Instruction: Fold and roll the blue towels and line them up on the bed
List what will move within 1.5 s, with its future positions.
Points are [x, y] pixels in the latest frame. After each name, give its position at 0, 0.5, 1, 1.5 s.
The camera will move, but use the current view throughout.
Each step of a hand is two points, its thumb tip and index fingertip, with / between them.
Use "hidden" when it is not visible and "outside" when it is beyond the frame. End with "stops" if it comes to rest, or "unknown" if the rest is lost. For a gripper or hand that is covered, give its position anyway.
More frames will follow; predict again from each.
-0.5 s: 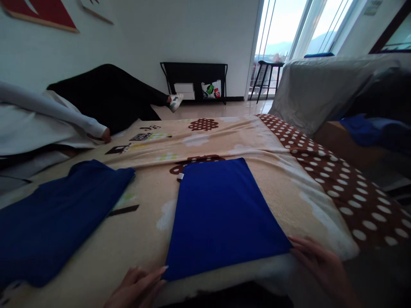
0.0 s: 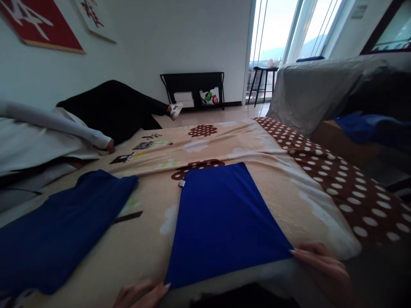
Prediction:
right hand: [301, 259]/[292, 252] [283, 239]/[275, 225] [273, 238]/[269, 214] [251, 205]/[247, 188]

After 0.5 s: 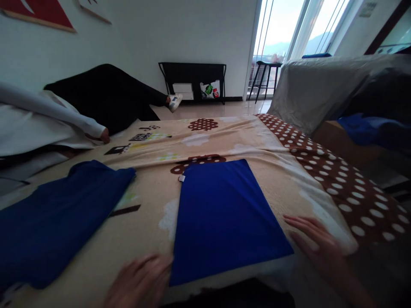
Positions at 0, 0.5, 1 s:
right hand: [286, 238]/[278, 224] [274, 237]/[272, 212] [252, 203]/[249, 186]

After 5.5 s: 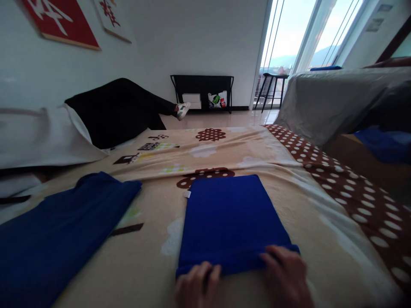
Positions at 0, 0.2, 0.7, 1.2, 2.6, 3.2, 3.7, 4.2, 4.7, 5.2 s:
blue towel: [230, 222] [230, 222] [230, 222] [229, 221] [231, 233] [231, 229] [231, 229] [231, 229] stops
left hand: [216, 276]/[224, 265] [212, 282]/[221, 264] [210, 271]/[215, 249] [228, 263]/[231, 239] [216, 279]/[226, 260] [222, 273]/[230, 249] [228, 263]/[234, 239] [208, 258]/[213, 235] [196, 249]/[198, 229] [185, 242]/[188, 226]
right hand: [273, 263]/[264, 252] [272, 271]/[257, 253] [261, 263]/[254, 239] [245, 263]/[238, 236] [271, 263]/[260, 247] [246, 267]/[238, 244] [254, 257]/[246, 235] [259, 245]/[252, 226] [267, 232]/[263, 214] [272, 218]/[267, 206]

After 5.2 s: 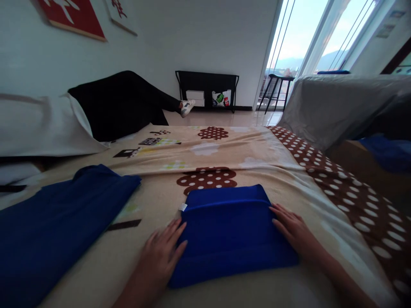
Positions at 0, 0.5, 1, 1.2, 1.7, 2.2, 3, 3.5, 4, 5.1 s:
blue towel: [230, 233] [229, 233] [230, 230] [230, 230] [229, 230] [228, 227] [229, 239] stops
left hand: [183, 241]/[186, 224] [194, 194]/[195, 192] [191, 187]/[192, 188] [208, 200]/[213, 188] [197, 208]/[200, 194] [179, 275]/[195, 260] [204, 275]/[219, 255] [204, 291]/[216, 264] [199, 264]/[207, 243] [190, 214]/[199, 202]
right hand: [273, 220]/[268, 208] [257, 186]/[258, 188] [257, 183]/[258, 183] [246, 197]/[242, 182] [258, 197]/[253, 184] [287, 262]/[271, 248] [272, 266]/[256, 245] [265, 273]/[257, 254] [262, 259]/[256, 240] [261, 215]/[253, 198]

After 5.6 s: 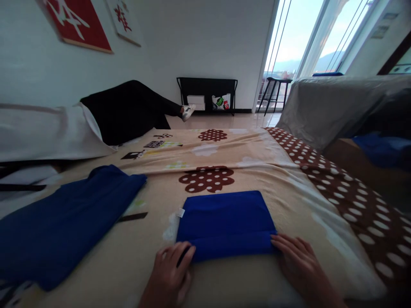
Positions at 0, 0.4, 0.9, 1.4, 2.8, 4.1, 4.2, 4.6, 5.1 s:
blue towel: [227, 225] [225, 234] [226, 230] [227, 228] [226, 241] [225, 229] [225, 228] [259, 210] [286, 227]
left hand: [180, 264]/[196, 247] [182, 260]/[195, 248] [197, 255]/[198, 233] [208, 230]/[206, 213] [205, 259]/[207, 231] [195, 242]/[195, 221] [192, 241]/[193, 221] [212, 245]/[218, 226] [261, 263]/[257, 238]
right hand: [283, 255]/[269, 242] [279, 248]/[270, 245] [262, 244]/[259, 224] [252, 221]/[249, 206] [259, 255]/[252, 229] [260, 237]/[254, 213] [261, 235]/[254, 213] [315, 204]/[285, 176] [315, 231]/[280, 222]

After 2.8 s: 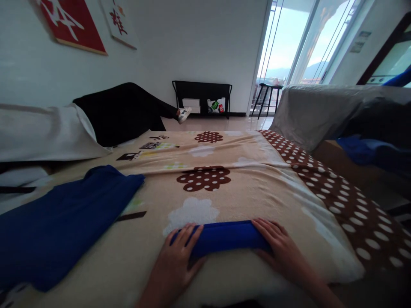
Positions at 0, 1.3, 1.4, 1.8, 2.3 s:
blue towel: [223, 237] [223, 226] [223, 226] [254, 204] [279, 218]
left hand: [205, 253]/[206, 226] [194, 238]/[194, 218] [191, 238]/[192, 219] [212, 239]/[216, 221] [257, 254]/[253, 231]
right hand: [256, 247]/[248, 223] [256, 231]/[250, 209] [257, 229]/[251, 209] [300, 189]/[276, 169] [298, 206]/[272, 198]

